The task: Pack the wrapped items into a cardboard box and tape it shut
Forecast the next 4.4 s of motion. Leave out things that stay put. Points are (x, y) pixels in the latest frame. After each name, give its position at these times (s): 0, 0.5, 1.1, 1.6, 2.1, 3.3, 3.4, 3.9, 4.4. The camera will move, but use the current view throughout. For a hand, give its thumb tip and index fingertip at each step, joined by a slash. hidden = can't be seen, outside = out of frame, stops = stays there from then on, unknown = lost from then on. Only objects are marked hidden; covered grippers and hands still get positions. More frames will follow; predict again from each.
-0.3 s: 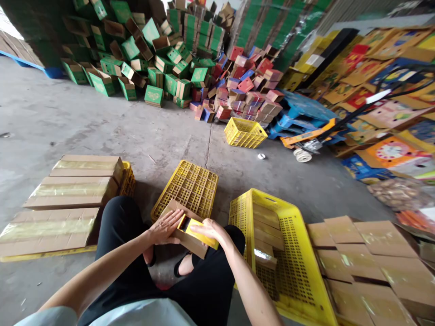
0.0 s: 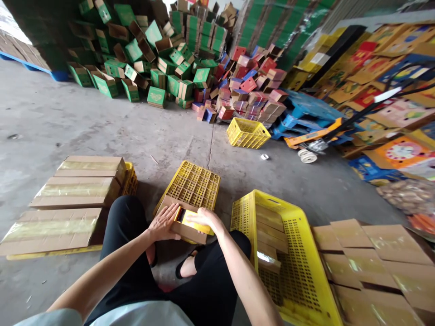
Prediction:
yellow tape dispenser: (196, 222) (199, 221) (204, 224) (204, 225) (209, 228) (210, 229) (209, 229) (208, 230) (213, 234)
left hand: (180, 239)/(181, 208) (180, 238)/(183, 209) (178, 238)/(182, 209) (183, 240)/(188, 214) (182, 240)/(188, 214) (184, 238)/(191, 212) (182, 237)/(191, 212) (188, 238)/(195, 214) (187, 239)/(195, 214)
right hand: (187, 219)/(196, 227) (190, 219)/(198, 227) (198, 222)/(204, 229) (196, 222)/(204, 232) (203, 226)/(210, 232) (204, 223)/(210, 233) (203, 222)/(208, 233) (202, 223)/(207, 235) (208, 227)/(212, 239)

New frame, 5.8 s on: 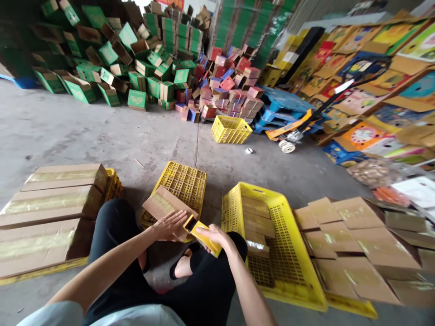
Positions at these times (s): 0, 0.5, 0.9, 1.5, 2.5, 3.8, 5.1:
yellow tape dispenser: (203, 235) (208, 238) (207, 240) (202, 240) (206, 246) (216, 234) (185, 214)
right hand: (197, 228)/(201, 240) (201, 230)/(206, 242) (201, 233)/(206, 245) (198, 234)/(201, 246) (199, 236)/(205, 251) (207, 233)/(219, 237) (176, 212)/(188, 218)

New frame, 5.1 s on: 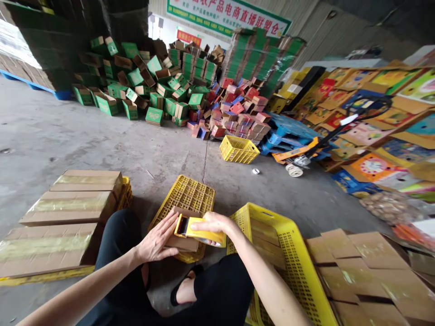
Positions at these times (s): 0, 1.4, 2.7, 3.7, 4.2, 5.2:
brown cardboard box: (182, 232) (184, 227) (183, 226) (181, 226) (184, 229) (185, 246)
yellow tape dispenser: (200, 231) (206, 236) (217, 247) (222, 257) (215, 258) (201, 245)
left hand: (176, 250)/(179, 217) (177, 248)/(187, 218) (185, 256)/(196, 221) (188, 263)/(200, 223) (192, 243)/(197, 214) (165, 219)/(180, 228)
right hand: (192, 228)/(203, 236) (200, 229)/(207, 242) (212, 239)/(217, 250) (219, 250)/(222, 262) (211, 247)/(216, 260) (195, 240)/(201, 251)

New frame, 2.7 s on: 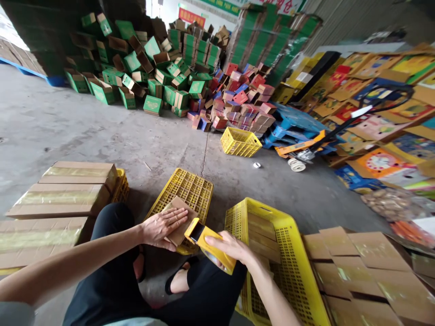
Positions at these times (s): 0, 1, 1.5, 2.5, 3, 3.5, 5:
brown cardboard box: (176, 223) (174, 222) (176, 226) (179, 241) (174, 240) (176, 238) hidden
yellow tape dispenser: (211, 245) (215, 256) (208, 256) (194, 242) (177, 234) (177, 232) (188, 231)
left hand: (176, 253)/(190, 217) (179, 260)/(194, 220) (184, 240)/(191, 210) (158, 214)/(175, 222) (160, 218)/(165, 208) (158, 247)/(162, 218) unknown
right hand: (205, 237)/(211, 248) (212, 248)/(215, 260) (204, 245)/(209, 257) (188, 237)/(194, 248) (168, 229)/(174, 239) (169, 227)/(176, 238) (180, 225)/(187, 235)

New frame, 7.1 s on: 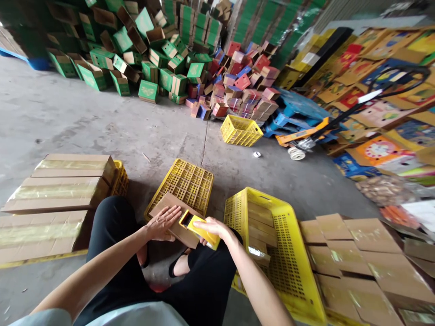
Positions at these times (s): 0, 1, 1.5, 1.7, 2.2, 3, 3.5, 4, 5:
yellow tape dispenser: (200, 230) (204, 234) (200, 229) (205, 233) (206, 236) (216, 245) (214, 246) (220, 252) (225, 260)
left hand: (176, 241)/(183, 213) (178, 239)/(185, 213) (177, 236)/(186, 211) (177, 236)/(186, 210) (181, 242)/(190, 215) (181, 245)/(192, 219) (181, 239)/(194, 218) (182, 247)/(196, 222) (186, 257)/(200, 231)
right hand: (195, 223)/(199, 234) (199, 225)/(203, 236) (195, 221)/(199, 235) (199, 224)/(201, 237) (201, 228)/(204, 240) (210, 235)/(214, 247) (209, 234)/(211, 246) (214, 241)/(217, 256) (219, 249)/(224, 260)

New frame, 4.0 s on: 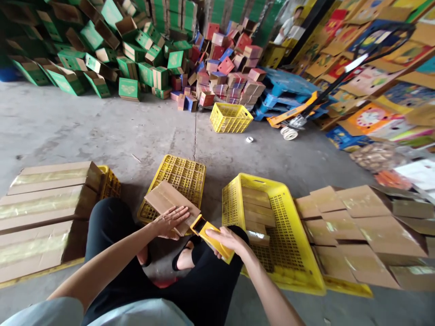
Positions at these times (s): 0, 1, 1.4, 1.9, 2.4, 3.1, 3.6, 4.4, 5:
brown cardboard box: (171, 208) (171, 210) (172, 209) (173, 211) (187, 226) (171, 222) (174, 221) (175, 219) (172, 215)
yellow tape dispenser: (213, 239) (218, 246) (214, 243) (209, 244) (220, 239) (197, 220) (196, 219) (201, 217) (199, 217)
left hand: (178, 240)/(189, 214) (183, 249)/(194, 222) (183, 246)/(196, 223) (154, 188)/(156, 193) (156, 209)/(169, 218) (168, 238)/(172, 206) (162, 241)/(171, 207) (168, 241)/(179, 211) (162, 231)/(171, 210)
right hand: (206, 229)/(210, 243) (212, 236)/(218, 245) (207, 233)/(211, 246) (203, 232)/(206, 243) (208, 237)/(223, 246) (189, 213)/(199, 225) (187, 211)/(197, 222) stops

